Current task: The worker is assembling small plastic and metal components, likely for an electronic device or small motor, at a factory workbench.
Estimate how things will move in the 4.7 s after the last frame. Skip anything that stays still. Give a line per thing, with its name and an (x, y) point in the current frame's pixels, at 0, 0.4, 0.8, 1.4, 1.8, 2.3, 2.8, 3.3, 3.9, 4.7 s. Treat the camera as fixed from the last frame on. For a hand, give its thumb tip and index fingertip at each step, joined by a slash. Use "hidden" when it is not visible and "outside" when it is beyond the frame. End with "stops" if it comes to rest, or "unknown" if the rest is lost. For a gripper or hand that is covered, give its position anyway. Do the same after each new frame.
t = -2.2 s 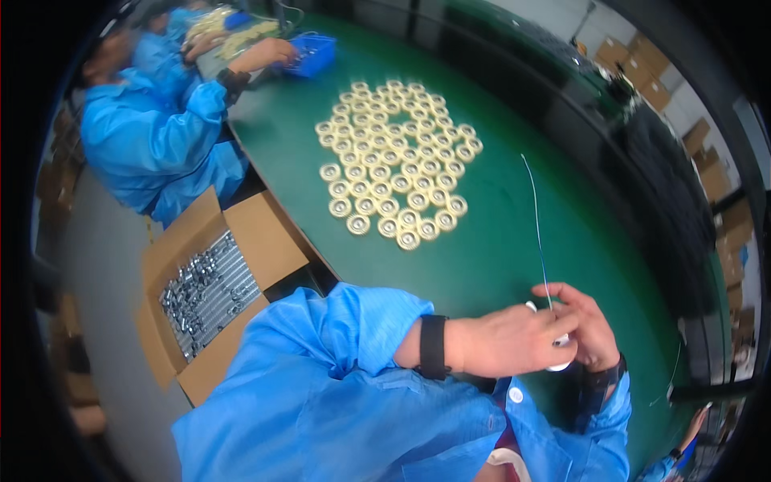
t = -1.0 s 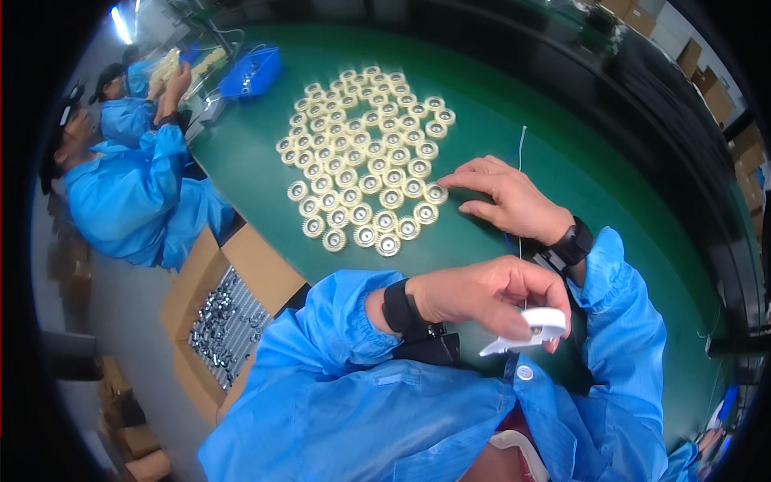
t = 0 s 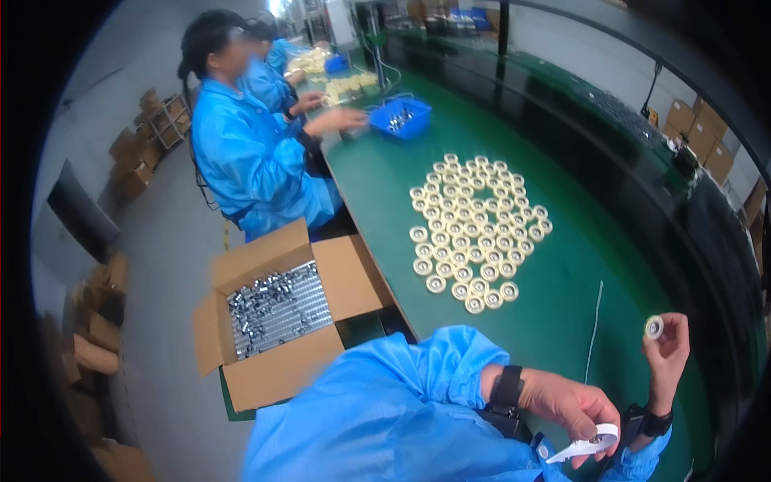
white plastic housing with wire: (595, 441) (598, 381) (600, 340) (592, 345) (592, 356) (586, 375) (609, 344) (695, 293) (705, 402) (705, 402)
cream gear with metal hub: (654, 327) (642, 332) (626, 339) (627, 345) (614, 353) (601, 371) hidden hidden hidden hidden
left hand: (593, 443)/(607, 451) (594, 358)/(621, 379) (591, 323)/(618, 330) (599, 321)/(613, 333) (604, 330)/(611, 345) (604, 353)/(604, 364) (605, 353)/(610, 347) (592, 414)/(587, 417) (593, 408)/(584, 412) (585, 415)/(586, 419)
right hand: (648, 336)/(660, 324) (610, 384)/(619, 364) (615, 350)/(619, 323) (626, 359)/(628, 322) (605, 369)/(619, 343) (587, 384)/(609, 364) (595, 356)/(613, 327) (703, 311)/(712, 287) (652, 294)/(661, 275) (551, 250)/(555, 233)

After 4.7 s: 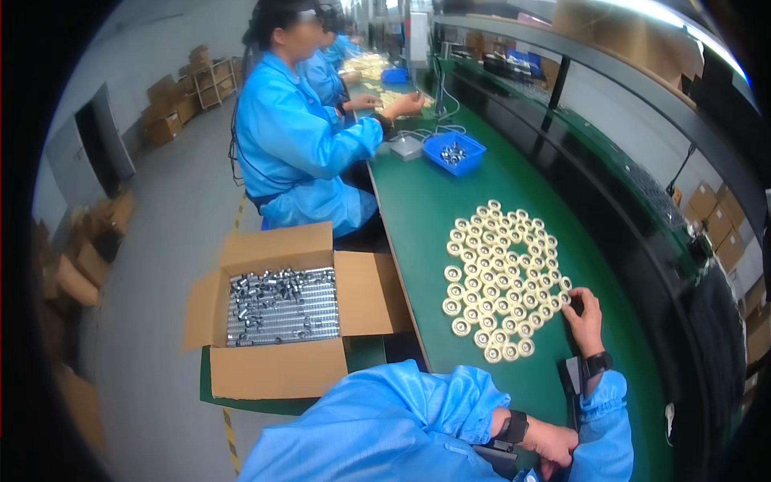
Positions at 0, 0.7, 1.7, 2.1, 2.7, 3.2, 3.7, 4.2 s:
cream gear with metal hub: (564, 298) (569, 311) (589, 424) stops
left hand: (567, 466)/(567, 470) (572, 463)/(563, 467) (592, 428)/(577, 433) (597, 419)/(575, 436) stops
right hand: (565, 310)/(572, 295) (568, 319)/(578, 307) (577, 432)/(591, 415) stops

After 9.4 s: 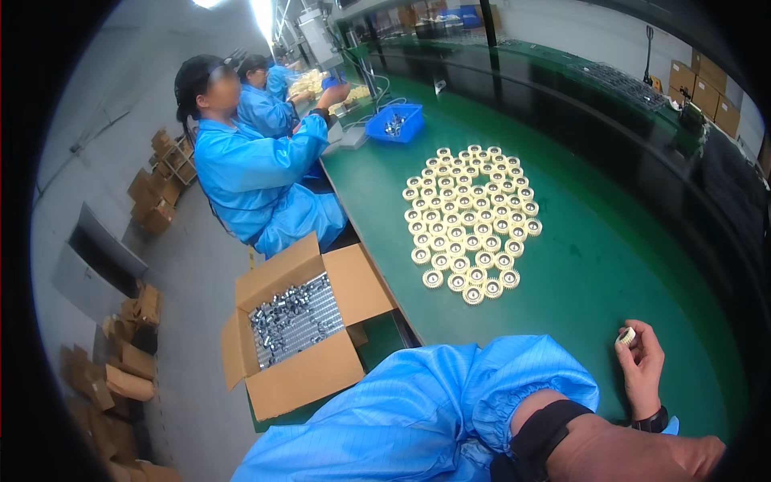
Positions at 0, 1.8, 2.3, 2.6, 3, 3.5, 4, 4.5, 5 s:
cream gear with metal hub: (626, 336) (626, 334) (622, 333) (624, 335) (621, 336) (619, 330) (622, 329) (630, 326) (588, 157)
right hand: (619, 345)/(627, 328) (618, 343)/(626, 326) (615, 344)/(623, 326) (616, 345)/(624, 327) (615, 345)/(624, 326) (615, 341)/(625, 323) (612, 338)/(623, 322) (619, 331)/(625, 318) (586, 164)/(588, 162)

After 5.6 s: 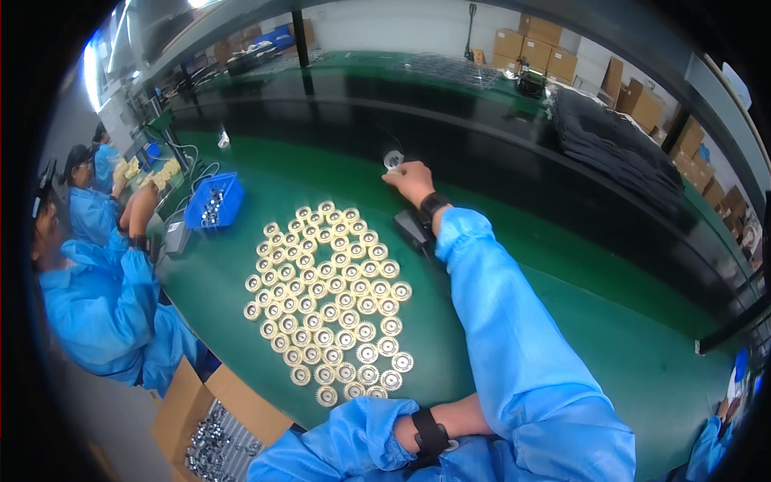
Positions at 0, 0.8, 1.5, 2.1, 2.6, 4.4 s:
cream gear with metal hub: (496, 257) (586, 401) (593, 407) (593, 408) hidden hidden
white plastic housing with wire: (393, 161) (595, 399) (594, 440) (588, 436) (579, 443) (736, 378)
left hand: (524, 422)/(533, 395) (578, 358)/(583, 332) (588, 404)/(594, 401) (585, 406)/(593, 401) (575, 428)/(578, 420) (551, 429)/(553, 425)
right hand: (384, 181)/(393, 179) (603, 400)/(576, 390) (592, 418)/(597, 394) (591, 420)/(596, 396) (568, 441)/(586, 422) (552, 319)/(565, 297)

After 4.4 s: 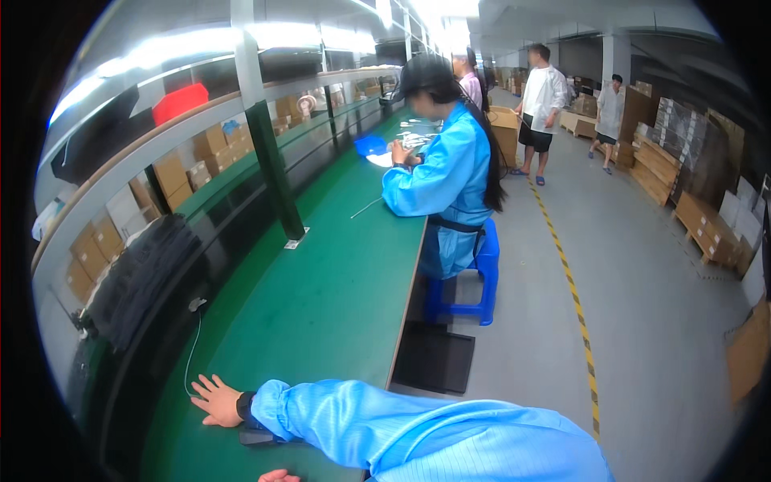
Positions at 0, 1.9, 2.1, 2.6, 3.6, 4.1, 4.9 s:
left hand: outside/(282, 475) outside outside outside outside (290, 480)/(308, 473) outside
right hand: (218, 440)/(203, 422) outside/(245, 478) outside outside outside/(238, 467) (275, 465)/(242, 455) outside

